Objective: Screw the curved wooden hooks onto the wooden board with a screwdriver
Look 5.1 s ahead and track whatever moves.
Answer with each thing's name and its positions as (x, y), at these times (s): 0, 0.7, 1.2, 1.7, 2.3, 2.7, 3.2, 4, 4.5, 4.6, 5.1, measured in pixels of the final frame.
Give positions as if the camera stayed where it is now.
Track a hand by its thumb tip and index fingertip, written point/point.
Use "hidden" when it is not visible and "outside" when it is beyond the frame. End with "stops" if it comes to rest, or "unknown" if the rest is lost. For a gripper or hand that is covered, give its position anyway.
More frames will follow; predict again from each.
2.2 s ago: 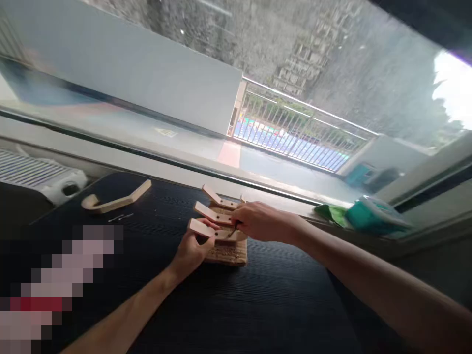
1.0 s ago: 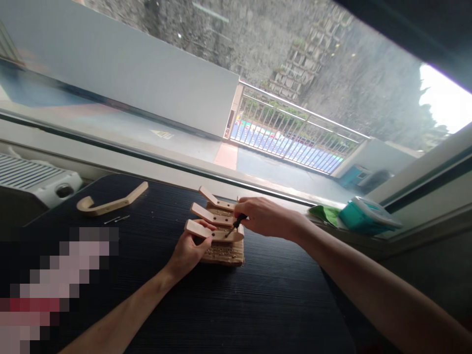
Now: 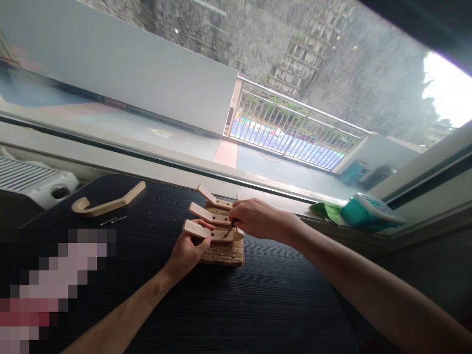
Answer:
small black-handled screwdriver: (233, 225) (235, 226) (234, 226) (251, 230) (248, 233) (246, 233) (247, 235) (237, 230) (235, 230) stops
left hand: (211, 235)/(210, 229) (196, 223)/(192, 212) (224, 260)/(227, 246) (227, 263)/(238, 254) stops
right hand: (235, 222)/(236, 228) (241, 224)/(239, 232) (241, 223)/(239, 229) (254, 223)/(251, 233) (248, 223)/(249, 242) (247, 226)/(249, 245) (247, 226)/(249, 244) (243, 227)/(243, 231) (238, 229)/(242, 232) (240, 229)/(239, 231) (238, 229)/(237, 234)

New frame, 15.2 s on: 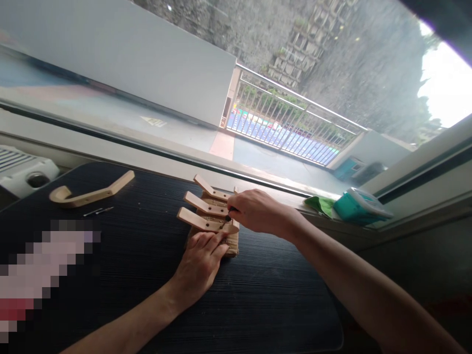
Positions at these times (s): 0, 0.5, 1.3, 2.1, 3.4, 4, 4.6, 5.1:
right hand: (231, 211)/(233, 215) (236, 217)/(232, 218) (236, 221)/(230, 216) (236, 217)/(229, 214) (229, 212)/(229, 216) (235, 217)/(232, 222) (230, 216)/(232, 221) (227, 215)/(231, 223)

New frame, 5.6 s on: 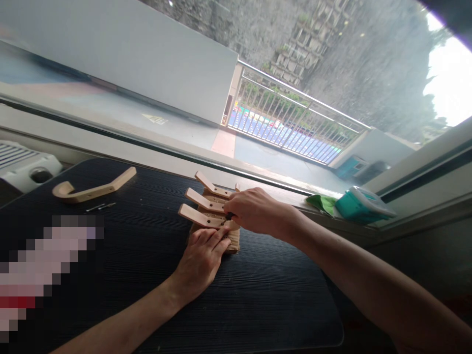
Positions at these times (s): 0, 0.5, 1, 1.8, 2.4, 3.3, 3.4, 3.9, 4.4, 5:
right hand: (235, 213)/(233, 220) (232, 211)/(232, 214) (229, 217)/(231, 222) (230, 216)/(232, 224) (235, 215)/(235, 215) (236, 208)/(236, 210) (234, 208)/(234, 216) (226, 207)/(235, 214) (227, 219)/(233, 226) (233, 209)/(234, 213)

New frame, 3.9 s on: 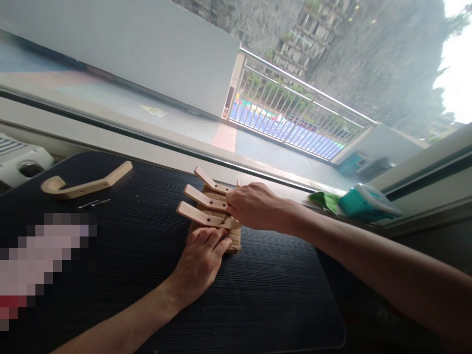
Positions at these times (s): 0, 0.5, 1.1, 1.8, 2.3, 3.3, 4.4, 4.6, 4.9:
wooden board with three curved hooks: (215, 217) (215, 218) (215, 219) (216, 217) (216, 222) (223, 314) outside outside outside
small black-handled screwdriver: (230, 215) (225, 222) (229, 216) (230, 216) (233, 211) outside outside outside outside
left hand: (221, 249)/(233, 241) (221, 249)/(234, 241) (222, 249)/(234, 241) (220, 250)/(233, 242) (195, 241)/(189, 230) (212, 347)/(215, 293) outside outside outside/(200, 353)
right hand: (227, 207)/(237, 214) (229, 220)/(234, 227) (235, 209)/(236, 212) (231, 207)/(236, 215) (234, 213)/(230, 217) outside/(249, 343) outside outside outside

